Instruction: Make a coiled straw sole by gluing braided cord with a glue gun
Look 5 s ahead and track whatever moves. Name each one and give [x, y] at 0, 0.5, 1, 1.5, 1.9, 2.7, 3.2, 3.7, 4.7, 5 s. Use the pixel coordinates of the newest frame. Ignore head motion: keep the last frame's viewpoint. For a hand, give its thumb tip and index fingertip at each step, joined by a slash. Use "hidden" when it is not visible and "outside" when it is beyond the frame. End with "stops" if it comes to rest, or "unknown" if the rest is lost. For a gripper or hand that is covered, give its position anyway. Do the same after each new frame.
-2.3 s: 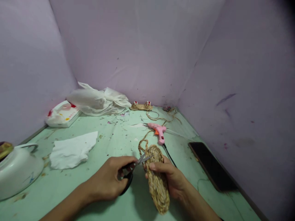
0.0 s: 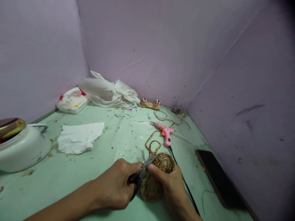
black-handled scissors: [141, 172] [139, 175] [139, 175] [139, 175] [140, 172] [114, 135] stops
coiled straw sole: [156, 176] [155, 178] [156, 178] [155, 179] [154, 177] [148, 164] [137, 157] stops
pink glue gun: [166, 131] [166, 131] [166, 131] [166, 131] [166, 131] [166, 131] [166, 131] [175, 129] [171, 166] [171, 165]
left hand: [134, 186]/[142, 188] [133, 189]/[138, 191] [134, 193]/[137, 192] [132, 193]/[135, 189] [138, 187]/[139, 188] [137, 167]/[147, 153] [123, 157]/[142, 150] [116, 156]/[138, 153] [120, 157]/[138, 154] [118, 158]/[138, 155]
right hand: [148, 165]/[151, 165] [145, 168]/[151, 169] [145, 169]/[152, 171] [143, 170]/[151, 172] [144, 166]/[149, 166] [144, 165]/[139, 156] [174, 141]/[177, 147] [174, 137]/[174, 136] [172, 177]/[168, 179] [172, 178]/[167, 175]

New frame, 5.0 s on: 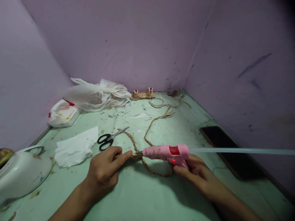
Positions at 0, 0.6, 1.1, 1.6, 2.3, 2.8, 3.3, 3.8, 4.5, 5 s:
pink glue gun: [171, 154] [171, 154] [169, 154] [168, 154] [167, 154] [170, 155] [167, 156] [171, 153] [180, 154] [175, 159]
left hand: [115, 160]/[132, 153] [116, 158]/[132, 151] [117, 158]/[132, 152] [117, 158]/[131, 151] [118, 158]/[132, 151] [120, 154]/[130, 148] [121, 155]/[131, 149] [120, 156]/[130, 151] [117, 167]/[132, 163] [116, 168]/[131, 164]
right hand: [172, 167]/[168, 165] [173, 167]/[169, 168] [171, 167]/[167, 166] [170, 168]/[165, 166] [169, 167]/[172, 172] [171, 169]/[168, 168] [168, 169]/[165, 170] [172, 167]/[166, 163] [184, 166]/[176, 173] [180, 168]/[180, 180]

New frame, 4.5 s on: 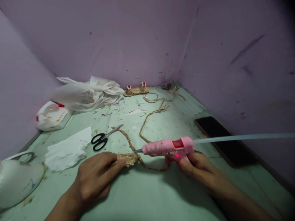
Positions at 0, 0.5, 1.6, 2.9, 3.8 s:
coiled straw sole: [124, 160] [125, 159] [110, 160] [126, 160] [118, 162]
pink glue gun: [173, 148] [169, 153] [160, 114] [161, 117] [161, 117]
left hand: [111, 167]/[125, 162] [110, 168]/[125, 162] [106, 151]/[105, 147] [117, 157]/[123, 163] [68, 146]/[72, 145]
right hand: [177, 160]/[170, 167] [174, 162]/[174, 173] [157, 118]/[160, 121] [136, 163]/[137, 158] [137, 160]/[138, 157]

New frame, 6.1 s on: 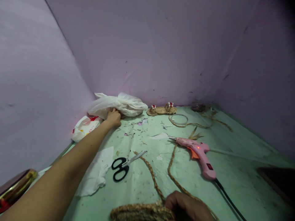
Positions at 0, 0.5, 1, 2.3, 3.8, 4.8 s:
coiled straw sole: hidden [141, 211] outside outside outside outside
flat dried straw strip: hidden [130, 148] outside outside outside [156, 217]

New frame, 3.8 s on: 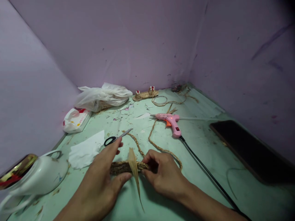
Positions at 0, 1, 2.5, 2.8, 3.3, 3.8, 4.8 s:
coiled straw sole: [130, 168] [136, 172] [137, 170] [138, 170] [137, 168] [138, 157] [138, 158]
flat dried straw strip: [134, 168] [136, 164] [137, 167] [138, 167] [139, 167] [141, 165] [144, 173]
left hand: [124, 167]/[119, 138] [132, 179]/[134, 177] [130, 178]/[138, 169] [131, 178]/[139, 170] [129, 174]/[137, 166] [127, 167]/[136, 156] [137, 157]/[136, 163]
right hand: [146, 171]/[144, 169] [143, 173]/[148, 170] [142, 169]/[137, 166] [142, 172]/[137, 164] [137, 170]/[137, 166] [133, 166]/[135, 160] [135, 166]/[134, 161]

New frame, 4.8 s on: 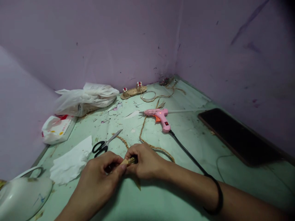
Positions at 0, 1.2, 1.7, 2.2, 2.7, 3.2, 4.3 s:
coiled straw sole: [128, 162] [131, 162] [132, 161] [128, 163] [124, 165] [124, 168] [123, 173]
flat dried straw strip: [136, 179] [137, 181] [137, 182] [135, 181] [136, 179] [133, 179] [125, 172]
left hand: [125, 162]/[125, 169] [125, 163]/[130, 169] [126, 165]/[128, 166] [122, 162]/[123, 170] [120, 171]/[120, 172] [117, 173]/[117, 183] [116, 178]/[123, 181]
right hand: [126, 171]/[125, 166] [127, 169]/[124, 166] [130, 168]/[125, 166] [124, 172]/[124, 166] [126, 176]/[123, 160] [127, 170]/[125, 168] [120, 178]/[124, 174]

